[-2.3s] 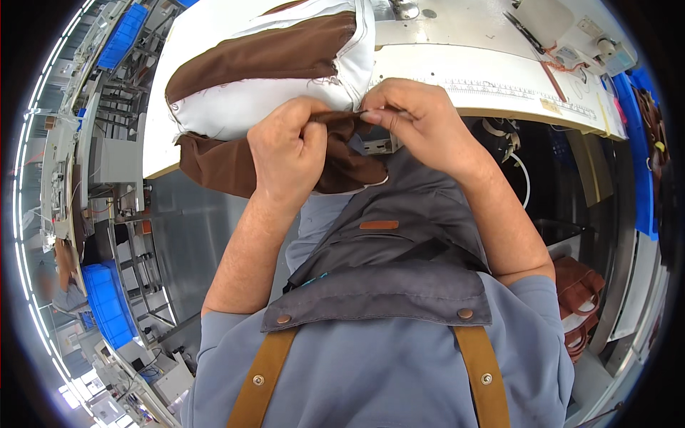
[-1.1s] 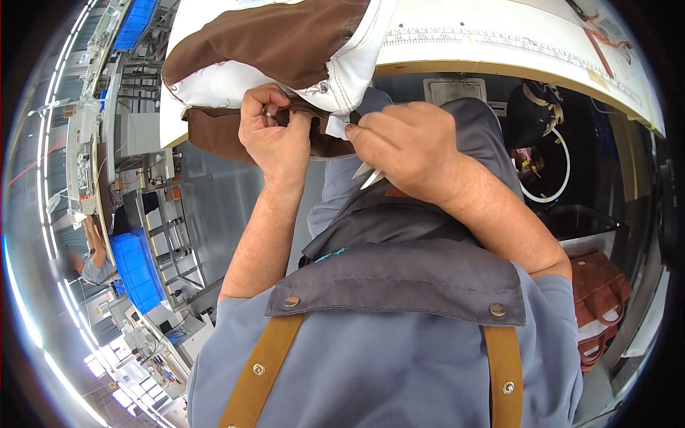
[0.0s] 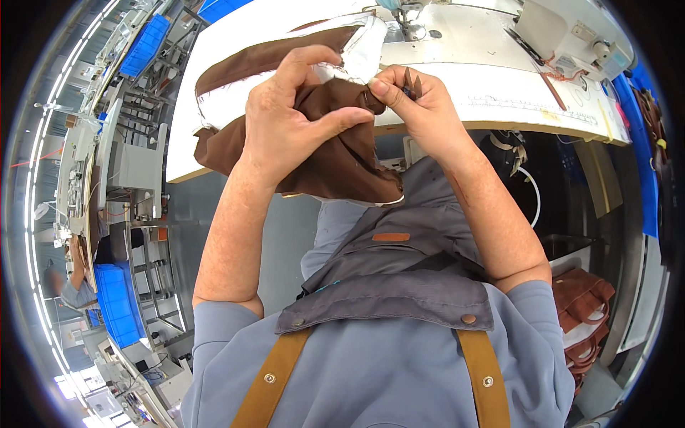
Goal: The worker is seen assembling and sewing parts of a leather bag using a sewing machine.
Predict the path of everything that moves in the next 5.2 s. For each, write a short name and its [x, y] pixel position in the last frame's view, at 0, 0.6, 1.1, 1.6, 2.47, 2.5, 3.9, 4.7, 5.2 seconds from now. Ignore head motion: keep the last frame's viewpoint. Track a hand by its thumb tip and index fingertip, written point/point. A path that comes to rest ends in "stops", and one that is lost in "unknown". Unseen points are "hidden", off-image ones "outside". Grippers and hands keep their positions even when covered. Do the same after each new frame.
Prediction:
white and brown inside-out bag: [280, 66] [303, 107] [303, 107] [305, 109] [305, 109] [305, 109] [305, 109] [305, 109] [311, 110]
brown fabric bag lining: [305, 150] [289, 174] [291, 175] stops
metal thread snips: [412, 86] [431, 141] [425, 145] [417, 154] [404, 159] [404, 159] [397, 158] [419, 158] [435, 144]
left hand: [357, 111]/[334, 73] [376, 161]/[375, 162] [382, 153]/[388, 157] [384, 156]/[383, 151] [387, 161]/[386, 154] [387, 162]/[386, 153] [387, 163]/[386, 155] [386, 164]/[383, 159] [383, 171]/[380, 161]
right hand: [371, 85]/[370, 99] [392, 146]/[392, 143] [395, 147]/[391, 140] [408, 170]/[415, 141] [405, 166]/[401, 155] [405, 165]/[400, 154] [397, 160]/[391, 160] [397, 152]/[396, 146] [403, 145]/[404, 143]

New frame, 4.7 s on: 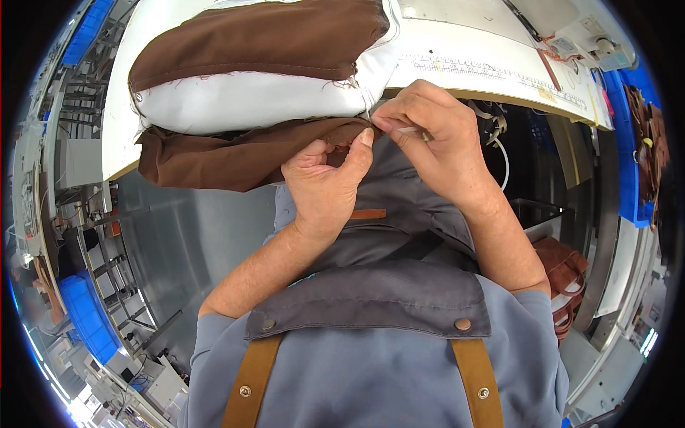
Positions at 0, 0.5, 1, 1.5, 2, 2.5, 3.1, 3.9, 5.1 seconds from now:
white and brown inside-out bag: [262, 71] [267, 70] [269, 71] [270, 71] [270, 71] [270, 71] [270, 71] [285, 61] [169, 79]
brown fabric bag lining: [244, 155] [249, 157] [252, 156] [252, 155] [251, 156] [250, 157] [252, 155] [250, 171] [240, 197]
metal thread snips: [412, 132] [429, 114] [425, 111] [401, 133] [390, 122] [389, 123] [393, 131] hidden [195, 110]
left hand: [366, 137]/[362, 131] [362, 146]/[358, 133] [372, 126]/[373, 128] [371, 132]/[372, 134] [377, 136]/[375, 137] [379, 136]/[377, 138] [375, 139]/[372, 142] [341, 184]/[336, 193] [190, 133]/[191, 134]
right hand: [383, 124]/[382, 116] [388, 114]/[389, 111] [387, 114]/[386, 114] [413, 141]/[412, 118] [414, 130]/[406, 114] [414, 135]/[407, 117] [422, 142]/[414, 128] [415, 104]/[425, 98] [213, 121]/[180, 105]

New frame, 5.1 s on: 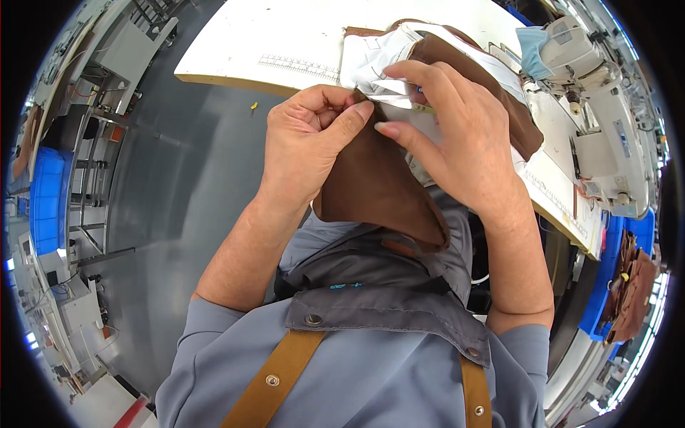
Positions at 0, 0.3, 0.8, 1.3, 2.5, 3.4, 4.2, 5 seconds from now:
white and brown inside-out bag: [444, 70] [444, 70] [444, 70] [444, 70] [444, 70] [444, 70] [444, 70] [481, 104]
brown fabric bag lining: [375, 187] [375, 185] [384, 185] [387, 183] [383, 187] [308, 201] [542, 311] [558, 157]
metal thread snips: [398, 96] [390, 104] [384, 105] [379, 107] [396, 111] [420, 263] hidden [580, 157]
left hand: [365, 106]/[363, 106] [363, 109]/[357, 110] [369, 115]/[362, 112] [367, 114]/[360, 117] [356, 117]/[355, 116] [387, 212]/[371, 189] [486, 209]/[484, 200] [413, 66]/[386, 24]
right hand: [401, 116]/[395, 83] [420, 122]/[407, 95] [421, 129]/[402, 96] [417, 123]/[411, 107] [396, 107]/[389, 91] [377, 283]/[394, 201] [566, 329]/[568, 324] [584, 160]/[590, 142]

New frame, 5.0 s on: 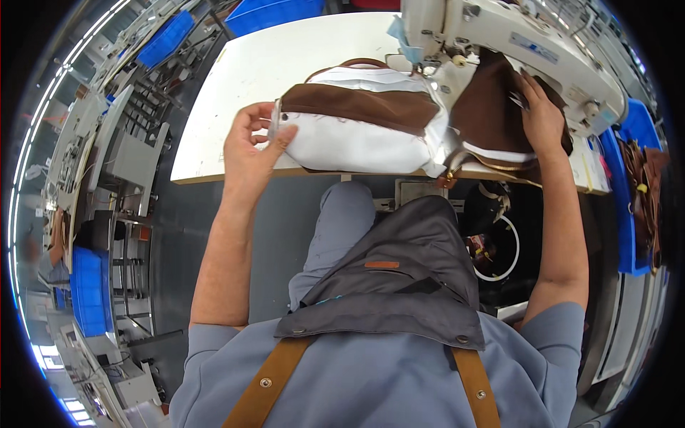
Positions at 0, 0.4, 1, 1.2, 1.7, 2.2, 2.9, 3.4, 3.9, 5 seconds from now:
white and brown inside-out bag: [362, 120] [334, 112] [302, 91] [291, 97] [304, 95] [302, 93] [255, 94] [288, 117] [305, 125] [315, 109]
brown fabric bag lining: [501, 116] [501, 128] [504, 130] [504, 130] [504, 130] [504, 130] [504, 130] [504, 130] [504, 130] [489, 138]
metal thread snips: [519, 101] [505, 128] [490, 129] [415, 140] [367, 108] [381, 107] [374, 128] [359, 124] [390, 179] hidden
left hand: [291, 126]/[269, 105] [251, 97]/[251, 98] [239, 102]/[234, 103] [238, 134]/[223, 131] [303, 99]/[298, 82] [292, 89]/[282, 85] [246, 119]/[255, 116] [256, 129]/[235, 113] [275, 170]/[274, 158] [463, 155]/[459, 126]
right hand: [525, 100]/[520, 79] [489, 118]/[505, 91] [466, 121]/[470, 113] [389, 139]/[397, 116] [347, 113]/[371, 101] [355, 103]/[372, 114] [340, 127]/[348, 113] [331, 133]/[357, 118] [371, 177]/[380, 177] [545, 113]/[538, 90]

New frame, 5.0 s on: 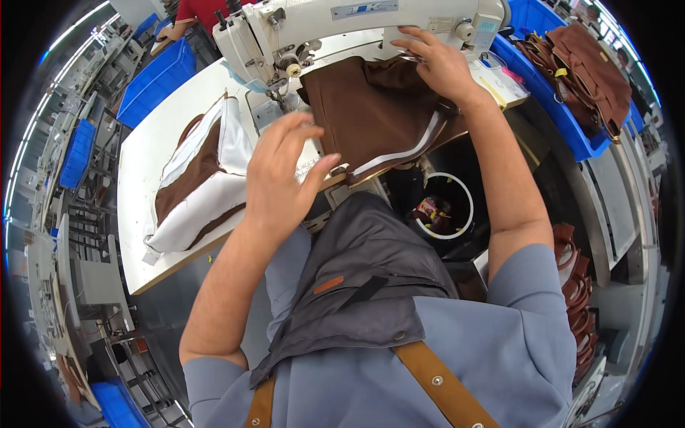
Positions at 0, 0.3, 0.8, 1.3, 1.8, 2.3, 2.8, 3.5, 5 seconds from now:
white and brown inside-out bag: [201, 180] [201, 180] [201, 180] [201, 180] [201, 180] [203, 182] [204, 180] [198, 174] [136, 177]
brown fabric bag lining: [377, 116] [391, 108] [465, 256] [227, 256] [251, 248] [255, 242] [253, 236] [254, 231] [153, 208]
metal thread snips: hidden hidden [621, 175] [279, 207] [291, 182] [291, 175] [291, 169] [294, 168] [224, 160]
left hand: [332, 159]/[315, 134] [377, 120]/[351, 71] [324, 255]/[316, 242] [161, 275]/[156, 279] [272, 209]/[242, 191] [242, 199]/[234, 192] [246, 194]/[237, 182] [246, 171]/[253, 137] [196, 164]/[196, 147]
right hand: [417, 61]/[398, 44] [437, 59]/[426, 48] [556, 169]/[546, 135] [260, 213]/[260, 209] [266, 192]/[273, 187] [258, 205]/[266, 168] [261, 186]/[266, 173] [274, 180]/[275, 173] [217, 151]/[215, 151]

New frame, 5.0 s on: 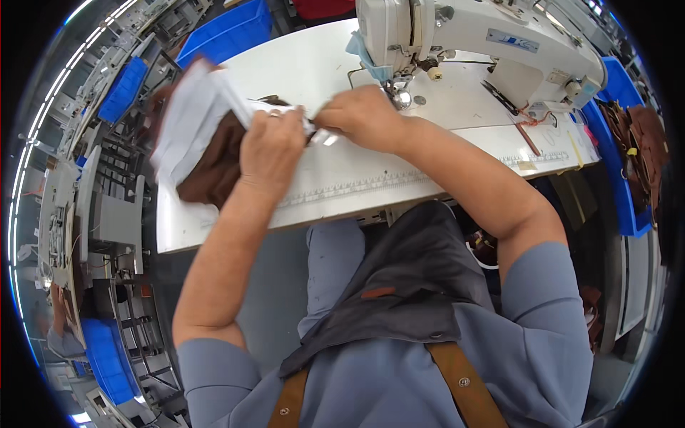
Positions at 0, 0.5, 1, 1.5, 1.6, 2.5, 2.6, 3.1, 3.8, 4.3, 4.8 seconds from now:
white and brown inside-out bag: [203, 123] [291, 96] [291, 90] [292, 84] [293, 84] [292, 84] [291, 83] [296, 81] [293, 79] [297, 76] [298, 76]
brown fabric bag lining: [217, 163] [396, 129] [394, 118] [396, 113] [396, 114] [399, 107] [399, 107] [398, 112] [397, 110] hidden hidden
metal thread snips: [326, 137] [415, 134] [411, 124] [410, 121] [411, 121] [451, 73] [452, 72] [418, 125] [418, 121] [449, 88] [452, 78]
left hand: [290, 130]/[294, 111] [381, 128]/[390, 108] [375, 117]/[383, 100] [377, 109]/[381, 98] [377, 109]/[381, 98] [377, 106]/[380, 99] [377, 107]/[380, 99] [379, 112]/[381, 106] [376, 105]/[380, 95] stops
right hand: [322, 125]/[319, 124] [415, 122]/[410, 119] [416, 112]/[414, 110] [414, 110]/[411, 107] [414, 110]/[410, 107] [431, 65]/[426, 80] [432, 64]/[424, 79] [410, 115]/[396, 100] [419, 116]/[409, 105] [423, 86]/[424, 86] [435, 69]/[437, 92]

